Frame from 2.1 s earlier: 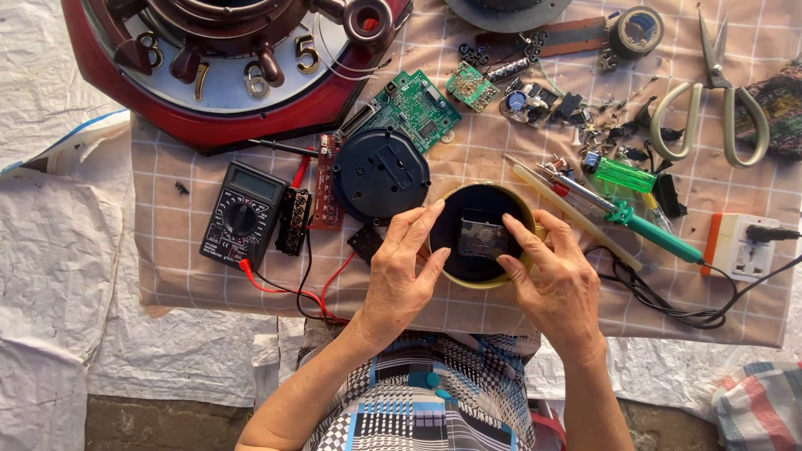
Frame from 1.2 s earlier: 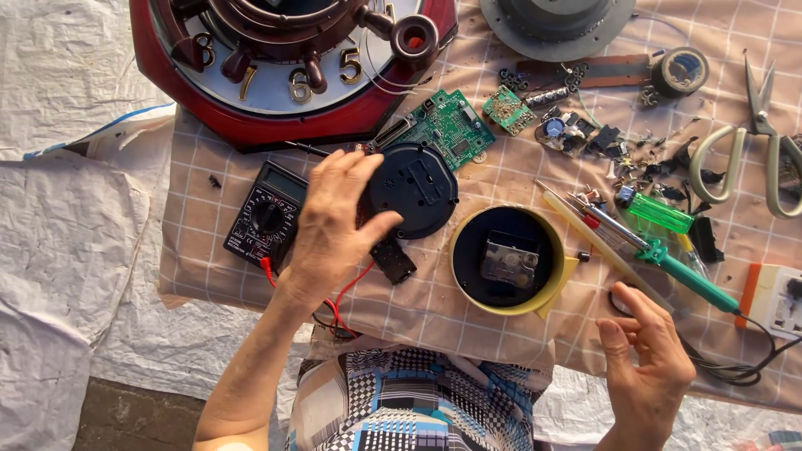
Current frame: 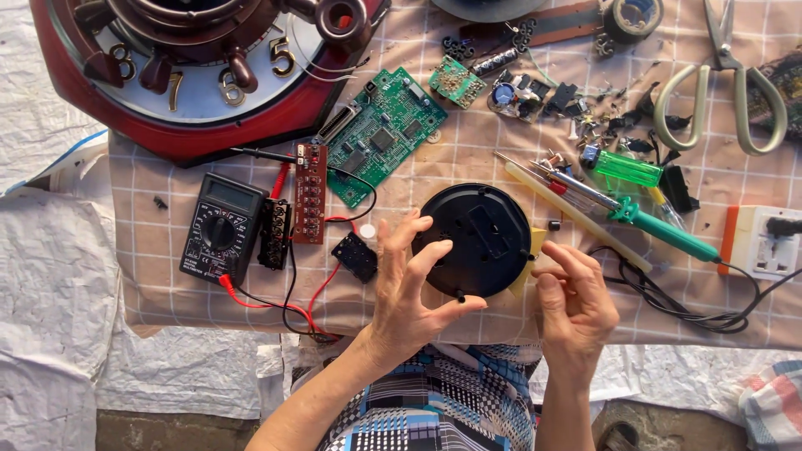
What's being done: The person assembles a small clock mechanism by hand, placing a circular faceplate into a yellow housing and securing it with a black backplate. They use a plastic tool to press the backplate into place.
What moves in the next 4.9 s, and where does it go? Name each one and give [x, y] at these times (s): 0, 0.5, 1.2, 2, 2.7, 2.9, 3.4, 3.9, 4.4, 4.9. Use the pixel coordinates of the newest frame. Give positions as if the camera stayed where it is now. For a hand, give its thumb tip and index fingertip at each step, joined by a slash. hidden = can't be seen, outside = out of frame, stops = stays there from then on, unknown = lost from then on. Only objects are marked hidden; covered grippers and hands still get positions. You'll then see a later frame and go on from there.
round black backplate: [472, 239] [473, 243] [481, 242] [480, 240] [475, 244] [470, 243] [460, 246] [454, 246] [453, 247] [455, 227]
yellow round clock housing: [484, 244] [482, 247] [487, 247] [486, 246] [481, 247] [475, 248] [461, 251] [456, 252] [453, 251] [454, 234]
left hand: [486, 304]/[450, 244] [486, 309]/[452, 239] [478, 312]/[435, 223] [480, 303]/[456, 235] [488, 294]/[466, 239] [473, 296]/[464, 237] [444, 297]/[457, 238] [456, 309]/[455, 237] [449, 310]/[453, 240] [426, 286]/[458, 218]
right hand: [537, 277]/[550, 248] [510, 276]/[537, 241] [522, 267]/[542, 237] [524, 261]/[539, 229] [519, 267]/[533, 232] [510, 275]/[528, 242] [471, 301]/[514, 259] [459, 307]/[508, 265] [459, 305]/[507, 265] [457, 298]/[503, 258]

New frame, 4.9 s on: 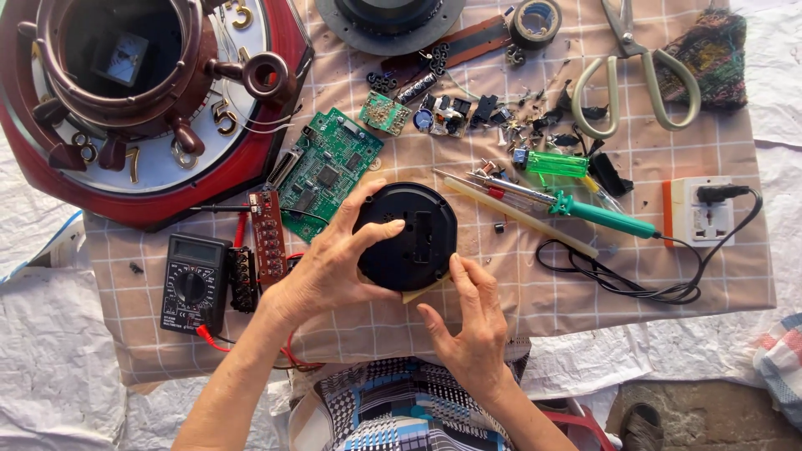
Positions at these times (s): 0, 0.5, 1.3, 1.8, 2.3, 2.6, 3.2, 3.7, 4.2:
long translucent glue stick: [521, 217] [521, 217] [519, 215] [562, 235] [591, 264] [572, 242] [560, 242] [586, 254] [558, 290]
left hand: [393, 296]/[399, 229] [387, 306]/[400, 223] [413, 311]/[425, 245] [414, 301]/[423, 244] [414, 311]/[422, 245] [415, 296]/[421, 245] [408, 290]/[430, 245] [406, 288]/[430, 245] [425, 286]/[442, 238]
right hand: [419, 303]/[453, 258] [442, 299]/[466, 262] [523, 212]/[527, 207] [578, 254]/[571, 241] [598, 268]/[571, 245] [559, 236]/[553, 231] [477, 235]/[481, 217] [484, 243]/[480, 235] [476, 247]/[472, 230]

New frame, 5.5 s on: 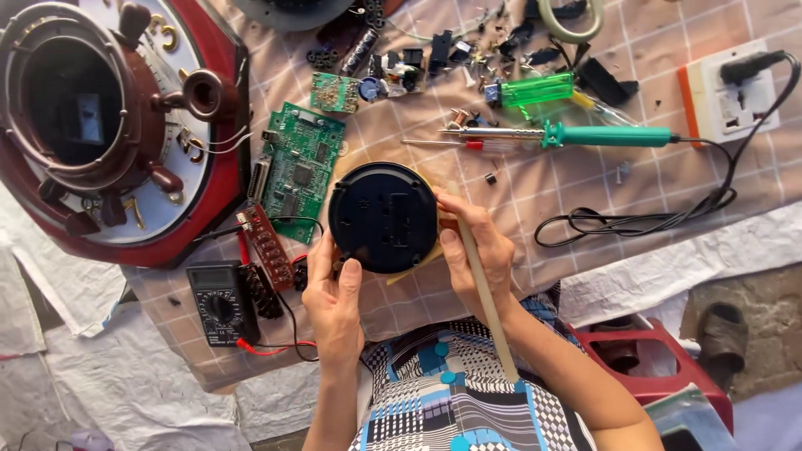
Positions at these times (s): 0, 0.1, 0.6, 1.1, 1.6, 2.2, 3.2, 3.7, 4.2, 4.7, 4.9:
long translucent glue stick: [485, 291] [488, 292] [535, 300] [522, 278] [515, 275] [506, 290] [515, 275] [494, 306] [514, 313] [498, 303] [497, 307]
left hand: [359, 260]/[335, 224] [360, 246]/[331, 210] [406, 235]/[332, 193] [422, 239]/[387, 175] [416, 237]/[390, 181] [413, 236]/[385, 187] [413, 239]/[384, 196] [415, 233]/[386, 194] stops
right hand: [441, 230]/[441, 196] [451, 238]/[443, 207] [495, 252]/[477, 214] [478, 238]/[469, 211] [465, 239]/[459, 210] [450, 243]/[446, 213] [465, 241]/[456, 215] [447, 253]/[441, 239] [454, 268]/[447, 258] [448, 248]/[443, 235] [449, 261]/[442, 248]

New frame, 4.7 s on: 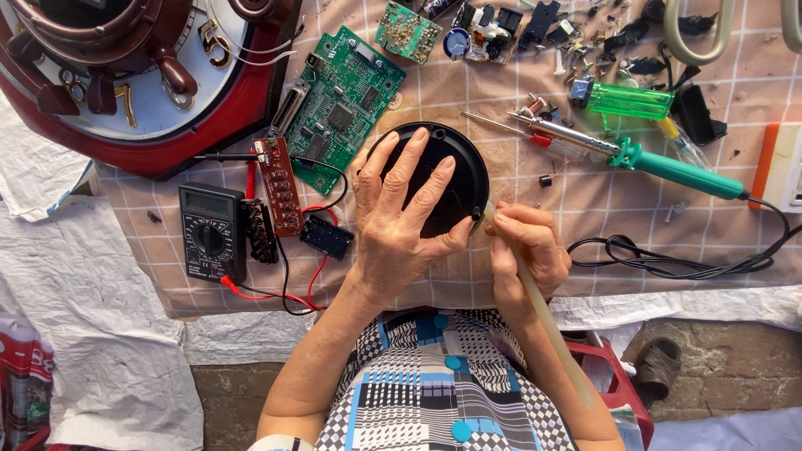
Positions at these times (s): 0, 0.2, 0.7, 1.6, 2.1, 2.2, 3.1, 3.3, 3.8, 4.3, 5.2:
round black backplate: [430, 179] [430, 181] [428, 182] [434, 190] [437, 190] [438, 188] [439, 189] [439, 188] [438, 190] [434, 193] [421, 209]
long translucent glue stick: [540, 311] [540, 315] [550, 309] [569, 327] [567, 323] [567, 322] [568, 320] [568, 321] [560, 334] [578, 318] [603, 302]
left hand: [470, 213]/[457, 163] [472, 213]/[456, 164] [469, 215]/[456, 164] [471, 228]/[464, 173] [476, 228]/[467, 176] [475, 227]/[468, 175] [473, 227]/[471, 176] [473, 225]/[472, 176] [483, 238]/[470, 180] [484, 247]/[470, 179] [416, 225]/[379, 118]
right hand: [496, 238]/[498, 224] [494, 253]/[495, 238] [512, 254]/[515, 235] [505, 282]/[497, 271] [500, 279]/[490, 268] [501, 278]/[491, 266] [490, 267]/[499, 210] [490, 266]/[498, 210] [488, 260]/[495, 214] [512, 264]/[538, 212] [520, 284]/[512, 216]

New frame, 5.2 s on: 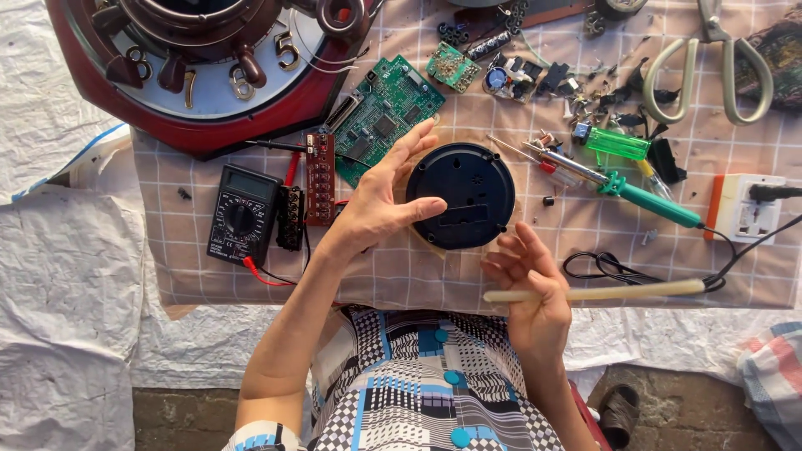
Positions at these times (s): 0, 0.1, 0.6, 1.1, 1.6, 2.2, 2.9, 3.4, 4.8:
round black backplate: [460, 195] [458, 197] [455, 182] [464, 194] [470, 193] [475, 193] stops
long translucent glue stick: [594, 292] [586, 297] [615, 250] [660, 204] [653, 266] [634, 274] [623, 270] [614, 289] [593, 285]
left hand: [449, 213]/[431, 123] [440, 203]/[427, 124] [423, 206]/[395, 133] [434, 263]/[385, 191] [489, 253]/[495, 190] [482, 248]/[493, 189] [483, 250]/[497, 183] [475, 248]/[495, 179] [480, 249]/[494, 174]
right hand: [527, 276]/[519, 222] [516, 287]/[518, 224] [536, 244]/[545, 174] [598, 190]/[588, 135] [645, 232]/[592, 223] [593, 229]/[570, 226] [596, 222]/[569, 217] [567, 236]/[563, 228] [548, 229]/[547, 224]

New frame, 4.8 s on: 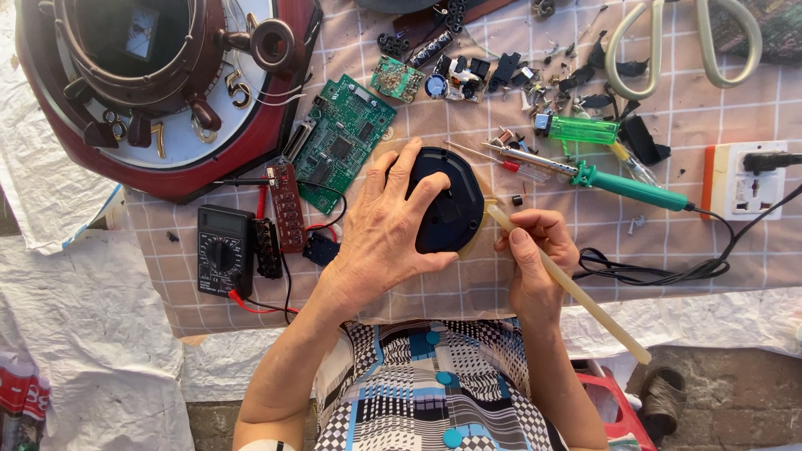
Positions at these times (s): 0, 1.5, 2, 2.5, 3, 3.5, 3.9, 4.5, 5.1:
long translucent glue stick: [569, 284] [549, 279] [567, 303] [579, 248] [551, 279] [545, 320] [535, 312] [513, 324] [584, 295]
right hand: [516, 229]/[516, 222] [484, 205]/[478, 200] [500, 222]/[495, 219] [492, 191]/[495, 184] [485, 202]/[485, 199] [495, 237]/[490, 232] [489, 230]/[488, 223] [484, 242]/[478, 233] [539, 248]/[527, 240]

